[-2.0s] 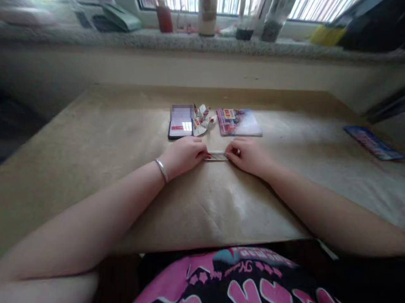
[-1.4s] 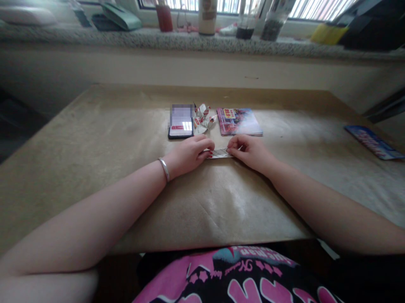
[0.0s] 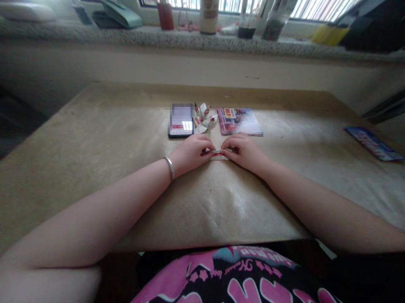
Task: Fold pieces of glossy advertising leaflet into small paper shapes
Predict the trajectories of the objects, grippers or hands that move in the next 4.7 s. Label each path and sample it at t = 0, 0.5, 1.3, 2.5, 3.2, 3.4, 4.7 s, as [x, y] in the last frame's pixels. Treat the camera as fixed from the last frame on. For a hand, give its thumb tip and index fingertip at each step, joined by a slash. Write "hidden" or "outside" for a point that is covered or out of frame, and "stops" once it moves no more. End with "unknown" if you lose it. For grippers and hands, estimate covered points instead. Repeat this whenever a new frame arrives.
red and white folded leaflet piece: [218, 155] [218, 156] [216, 157] [219, 161] [221, 162] stops
left hand: [214, 153]/[214, 155] [213, 153]/[213, 157] [210, 155]/[215, 157] [216, 161]/[220, 157] [220, 170]/[226, 159] [220, 170]/[225, 160] [220, 171]/[227, 165]
right hand: [222, 151]/[223, 153] [222, 154]/[224, 157] [222, 155]/[222, 159] [226, 158]/[225, 156] [228, 154]/[223, 153] [229, 154]/[222, 152] [232, 150]/[222, 146]

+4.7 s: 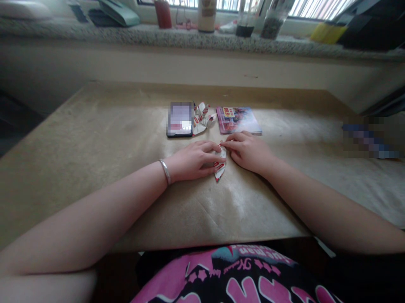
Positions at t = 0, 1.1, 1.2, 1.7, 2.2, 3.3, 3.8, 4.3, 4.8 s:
left hand: [219, 170]/[226, 164] [219, 169]/[225, 161] [218, 165]/[225, 157] [213, 159]/[217, 156] [213, 161]/[216, 158] [215, 160]/[213, 159] [218, 157]/[214, 156] stops
right hand: [231, 150]/[221, 145] [234, 145]/[224, 139] [231, 148]/[222, 147] [227, 154]/[220, 154] [225, 160]/[222, 157] [225, 158]/[225, 159] stops

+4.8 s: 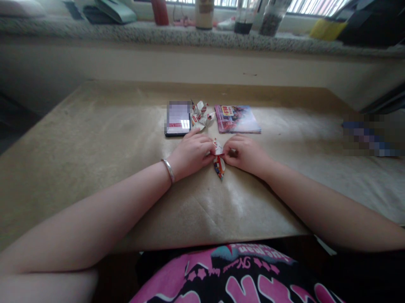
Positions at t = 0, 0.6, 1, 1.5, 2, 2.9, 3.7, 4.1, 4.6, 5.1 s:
left hand: [215, 156]/[213, 156] [214, 152]/[213, 154] [216, 151]/[213, 154] [216, 152]/[212, 155] [215, 151]/[215, 147] [216, 155]/[210, 157] [216, 151]/[212, 154] [216, 151]/[218, 146] [216, 152]/[217, 149] [218, 152]/[218, 152]
right hand: [225, 156]/[225, 157] [222, 155]/[226, 158] [222, 149]/[226, 154] [221, 149]/[227, 153] [220, 148]/[223, 150] [223, 155]/[224, 157] [220, 150]/[226, 153] [219, 149]/[225, 152] [221, 149]/[222, 148] [223, 154]/[223, 155]

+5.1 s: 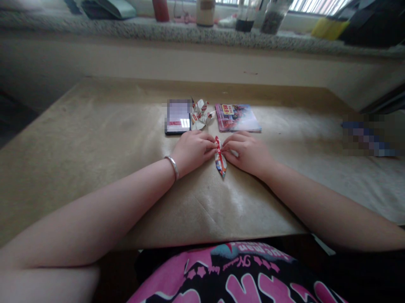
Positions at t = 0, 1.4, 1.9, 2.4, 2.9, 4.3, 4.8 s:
red and white folded leaflet piece: [220, 157] [221, 158] [220, 155] [220, 147] [221, 148] [220, 140] [219, 149]
left hand: [218, 151]/[217, 151] [219, 150]/[219, 141] [215, 151]/[213, 144] [213, 147]/[214, 147] [213, 145]/[213, 147] [217, 142]/[215, 143] [217, 144]/[212, 148]
right hand: [223, 152]/[223, 153] [229, 154]/[224, 158] [221, 155]/[220, 152] [220, 150]/[220, 150] [221, 149]/[223, 149] [223, 143]/[219, 138] [223, 148]/[224, 150]

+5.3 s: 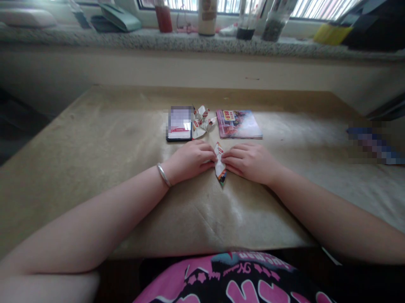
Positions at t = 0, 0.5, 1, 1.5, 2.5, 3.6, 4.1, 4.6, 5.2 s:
red and white folded leaflet piece: [220, 163] [220, 159] [221, 160] [220, 154] stops
left hand: [216, 164]/[215, 163] [216, 164]/[214, 164] [216, 162]/[212, 164] [217, 159]/[214, 161] [217, 156]/[214, 157] [219, 156]/[221, 154] [218, 158]/[216, 154] [218, 160]/[214, 159] [218, 160]/[217, 161]
right hand: [224, 166]/[223, 164] [226, 164]/[224, 166] [224, 165]/[224, 165] [225, 159]/[226, 163] [223, 154]/[220, 150] [224, 161]/[225, 164] [223, 154]/[223, 156] [224, 156]/[228, 159] [224, 156]/[227, 159]

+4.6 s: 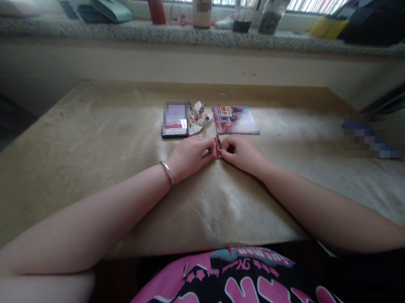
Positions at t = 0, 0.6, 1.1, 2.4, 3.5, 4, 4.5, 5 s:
left hand: [215, 156]/[211, 155] [215, 156]/[214, 157] [217, 157]/[216, 158] [217, 153]/[215, 150] [218, 153]/[215, 143] [217, 154]/[219, 139] [215, 153]/[218, 132] [217, 155]/[211, 134]
right hand: [221, 152]/[225, 155] [221, 151]/[224, 155] [222, 152]/[224, 154] [223, 158]/[222, 161] [219, 156]/[222, 153] [222, 151]/[224, 146] [221, 149]/[229, 141] [225, 144]/[232, 138]

